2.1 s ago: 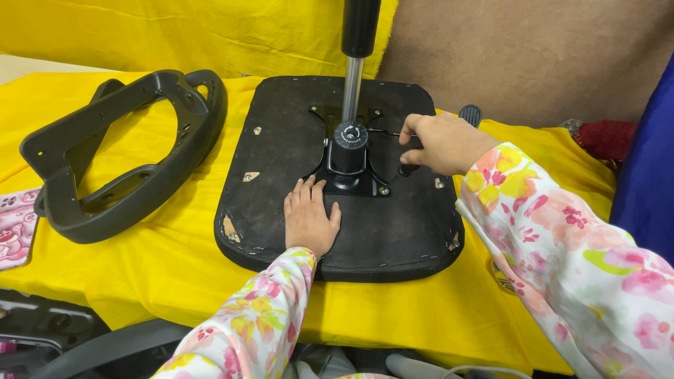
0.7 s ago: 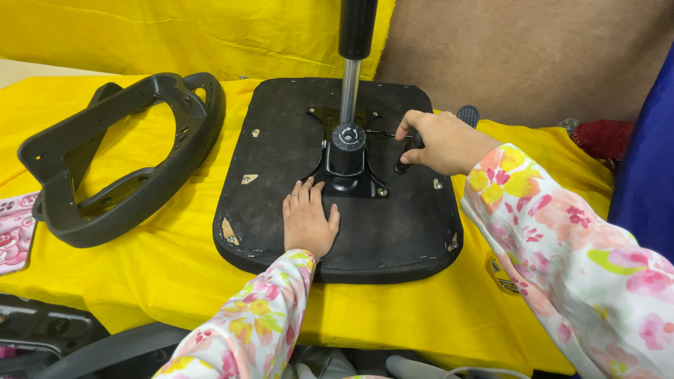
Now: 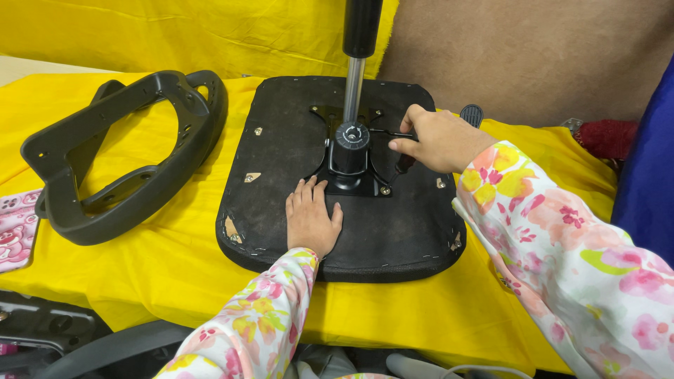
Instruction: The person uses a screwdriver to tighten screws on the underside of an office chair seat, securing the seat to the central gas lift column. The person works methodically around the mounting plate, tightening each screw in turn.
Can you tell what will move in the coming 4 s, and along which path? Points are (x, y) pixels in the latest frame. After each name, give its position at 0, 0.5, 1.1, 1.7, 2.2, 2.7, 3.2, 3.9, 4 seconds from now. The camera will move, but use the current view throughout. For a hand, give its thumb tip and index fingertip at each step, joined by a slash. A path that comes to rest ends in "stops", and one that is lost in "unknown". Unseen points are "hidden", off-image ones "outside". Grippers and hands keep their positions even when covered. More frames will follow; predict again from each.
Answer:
right hand: (397, 149)/(408, 131) (393, 152)/(403, 131) (399, 156)/(399, 135) (405, 163)/(403, 139) (404, 162)/(404, 137) (410, 162)/(409, 137) (411, 163)/(410, 137) (402, 157)/(407, 133) (404, 153)/(412, 137)

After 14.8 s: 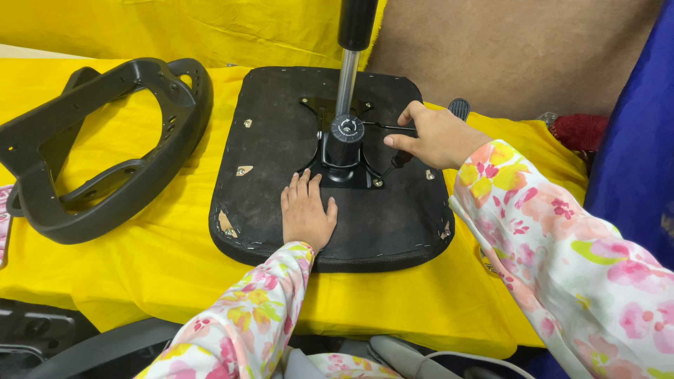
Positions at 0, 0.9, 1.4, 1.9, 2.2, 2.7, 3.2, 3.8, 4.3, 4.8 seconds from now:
right hand: (393, 142)/(408, 122) (393, 151)/(389, 126) (394, 153)/(390, 131) (384, 146)/(380, 127) (381, 138)/(393, 117) (378, 142)/(391, 119) (391, 151)/(394, 129) (387, 143)/(400, 123) (390, 148)/(400, 124) (394, 139)/(405, 128)

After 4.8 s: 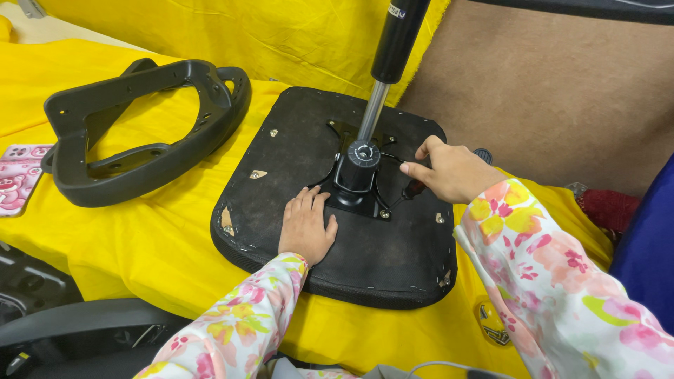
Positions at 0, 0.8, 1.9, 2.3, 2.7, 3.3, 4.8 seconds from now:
right hand: (410, 170)/(423, 162) (409, 185)/(408, 163) (411, 183)/(415, 162) (412, 186)/(412, 161) (412, 179)/(418, 163) (408, 183)/(407, 161) (410, 182)/(410, 162)

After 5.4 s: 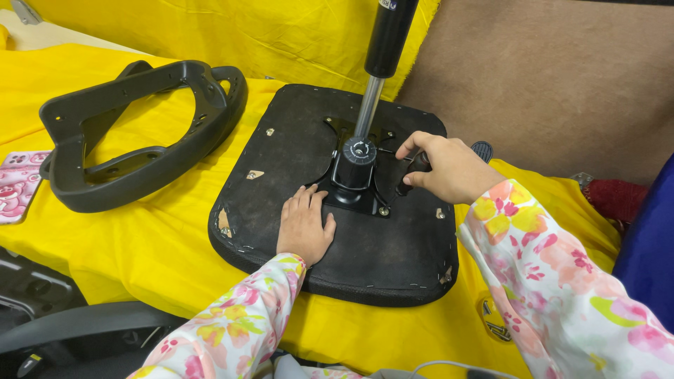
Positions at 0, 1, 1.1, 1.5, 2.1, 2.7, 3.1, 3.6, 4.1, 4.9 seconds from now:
black and red screwdriver: (406, 185) (409, 182) (411, 182) (412, 186) (408, 186) (409, 186) (408, 188) (425, 190) (435, 194) (419, 239)
left hand: (330, 216)/(322, 191) (330, 216)/(322, 192) (330, 216)/(322, 192) (330, 216)/(322, 191) (330, 217)/(322, 192) (330, 216)/(322, 192) (330, 216)/(323, 191) (377, 229)/(375, 208) (388, 216)/(384, 208) (389, 210)/(380, 208)
right hand: (405, 180)/(405, 156) (409, 172)/(410, 154) (410, 174)/(408, 154) (414, 177)/(413, 158) (404, 186)/(402, 163) (405, 184)/(409, 161) (408, 189)/(402, 170) (431, 194)/(430, 175) (448, 194)/(453, 182) (413, 254)/(409, 241)

